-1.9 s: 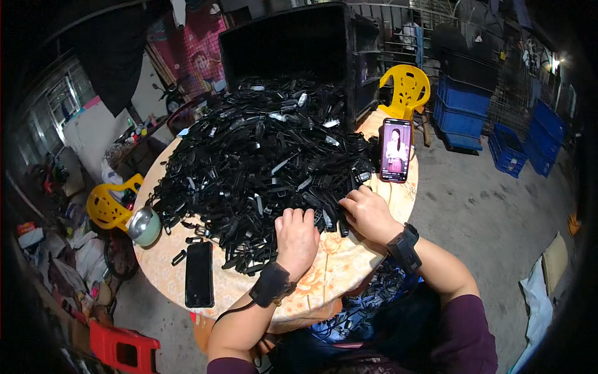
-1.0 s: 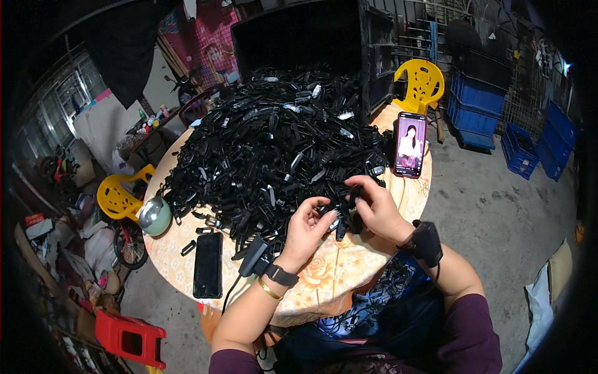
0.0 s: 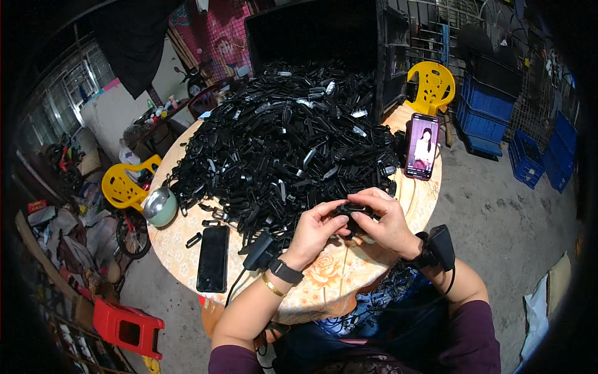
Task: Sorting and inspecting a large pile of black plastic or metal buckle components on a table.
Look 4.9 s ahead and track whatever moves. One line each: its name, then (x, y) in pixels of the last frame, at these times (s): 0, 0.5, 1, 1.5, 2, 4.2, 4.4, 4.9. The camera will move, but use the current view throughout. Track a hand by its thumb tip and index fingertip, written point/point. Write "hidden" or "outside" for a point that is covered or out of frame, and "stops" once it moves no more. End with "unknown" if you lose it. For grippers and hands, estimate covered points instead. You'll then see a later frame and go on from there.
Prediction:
black plastic buckle: (349, 210) (346, 212) (354, 215) (356, 223) (361, 253) (362, 264) stops
left hand: (347, 219)/(347, 205) (346, 220)/(339, 206) (344, 215)/(346, 199) (347, 226)/(354, 212) (372, 266)/(370, 250) (332, 210)/(337, 197) (337, 217)/(344, 204) (343, 220)/(348, 201)
right hand: (356, 216)/(351, 198) (353, 223)/(347, 204) (350, 223)/(353, 207) (349, 239)/(352, 224) (379, 175)/(384, 163) (347, 214)/(354, 203) (342, 231)/(346, 216) (345, 229)/(345, 207)

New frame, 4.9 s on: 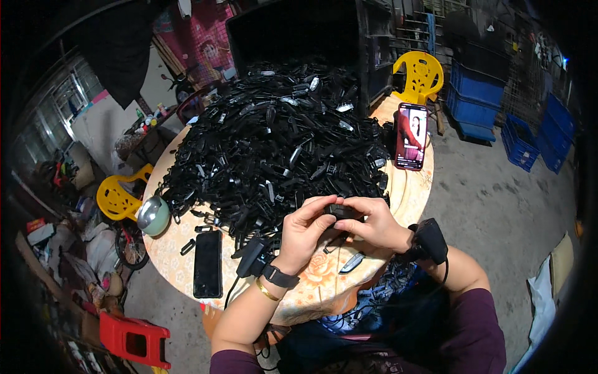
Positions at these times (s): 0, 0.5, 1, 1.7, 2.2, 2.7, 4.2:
black plastic buckle: (340, 211) (341, 219) (332, 240) (337, 262) stops
black plastic buckle: hidden hidden hidden (345, 213) (337, 207) (339, 211) (316, 279)
left hand: (333, 217)/(337, 197) (342, 227)/(341, 207) (337, 220)/(325, 211) (339, 225)/(334, 220) (335, 216)/(332, 196) (330, 212)/(333, 197) (340, 228)/(342, 215)
right hand: (337, 226)/(334, 203) (343, 230)/(337, 209) (342, 249)/(341, 240) (356, 214)/(353, 207) (349, 210)/(342, 202) (341, 221)/(342, 200) (359, 206)/(350, 194)

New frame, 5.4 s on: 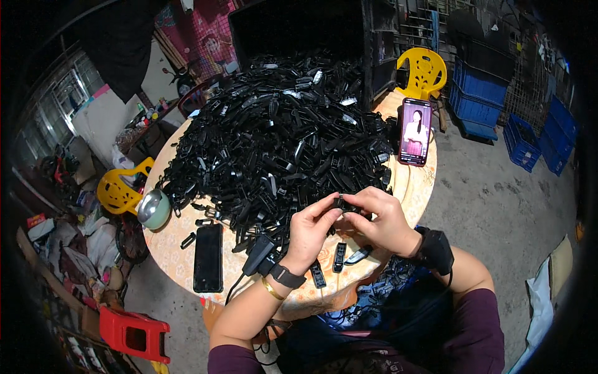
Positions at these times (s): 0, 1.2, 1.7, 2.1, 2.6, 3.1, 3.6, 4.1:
black plastic buckle: (344, 205) (359, 239) stops
black plastic buckle: hidden hidden hidden (328, 198) (332, 197) (334, 205) (346, 220) (338, 234)
left hand: (338, 214)/(338, 195) (341, 233)/(351, 222) (337, 219)/(341, 205) (322, 197)/(326, 195) (327, 204)/(326, 191) (324, 203)/(328, 189) (327, 222)/(318, 207) (323, 214)/(319, 207)
right hand: (349, 217)/(345, 198) (369, 160)/(368, 155) (371, 157)/(373, 144) (340, 208)/(331, 191) (343, 207)/(338, 188) (333, 218)/(335, 198) (349, 231)/(356, 220) (372, 165)/(370, 154)

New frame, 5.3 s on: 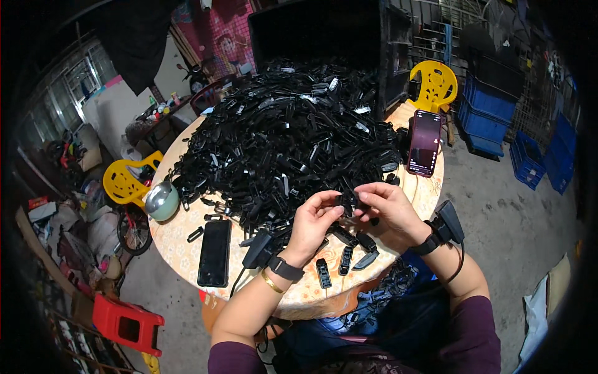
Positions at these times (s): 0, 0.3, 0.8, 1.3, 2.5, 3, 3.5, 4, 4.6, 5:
black plastic buckle: (349, 201) (344, 203) (344, 203) (346, 212) (359, 233) (366, 255) stops
black plastic buckle: hidden hidden hidden hidden (331, 230) (331, 209) (343, 205) (343, 209) (349, 215) (352, 238)
left hand: (341, 208)/(340, 194) (338, 208)/(337, 193) (335, 207)/(335, 191) (336, 211)/(343, 199) (334, 235)/(330, 223) (328, 201)/(340, 199) (340, 212)/(341, 197) (343, 212)/(344, 197) (343, 215)/(349, 203) (332, 229)/(334, 216)
right hand: (361, 193)/(353, 189) (354, 199)/(344, 197) (355, 201)/(348, 199) (344, 225)/(345, 211) (369, 245)/(371, 240) (366, 208)/(371, 200) (356, 215)/(357, 204) (350, 222)/(354, 205) (347, 227)/(352, 213) (360, 247)/(358, 232)

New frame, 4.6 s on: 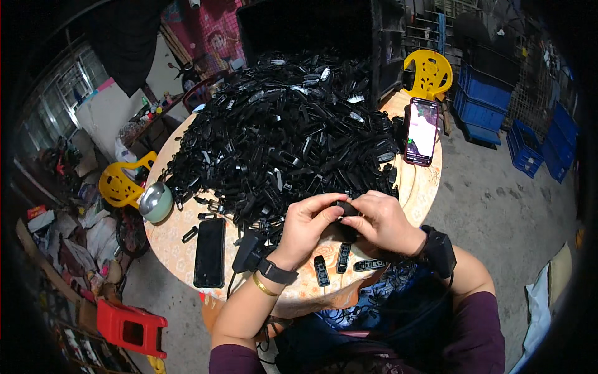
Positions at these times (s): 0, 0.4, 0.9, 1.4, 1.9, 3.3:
black plastic buckle: (346, 209) (350, 232) (364, 234) stops
black plastic buckle: hidden hidden hidden (325, 205) (350, 201) (341, 203)
left hand: (340, 209)/(345, 196) (330, 224)/(331, 210) (328, 223)/(334, 208) (329, 209)/(330, 188) (340, 205)/(331, 176) (329, 196)/(339, 191)
right hand: (345, 222)/(349, 207) (359, 242)/(356, 226) (464, 353)/(453, 355) unknown

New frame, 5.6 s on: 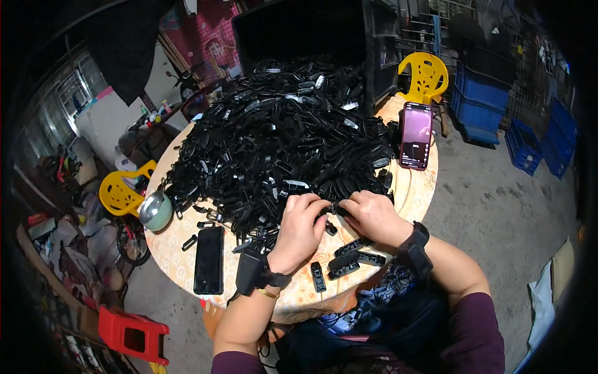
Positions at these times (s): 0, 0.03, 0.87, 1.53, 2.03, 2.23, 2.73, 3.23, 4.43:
black plastic buckle: hidden hidden hidden (338, 187) (328, 203) (330, 201) (330, 202) (335, 209) (338, 243)
left hand: (324, 218)/(327, 204) (324, 215)/(326, 202) (305, 195)/(298, 176) (316, 200)/(317, 186) (323, 208)/(323, 191) (326, 209)/(326, 191) (327, 210)/(327, 193) (323, 208)/(329, 194) (318, 210)/(315, 196)
right hand: (348, 218)/(345, 206) (349, 216)/(346, 204) (326, 223)/(330, 212) (346, 188)/(337, 179) (341, 202)/(331, 195) (343, 203)/(337, 196) (343, 205)/(337, 196) (330, 226)/(331, 210) (342, 229)/(344, 224)

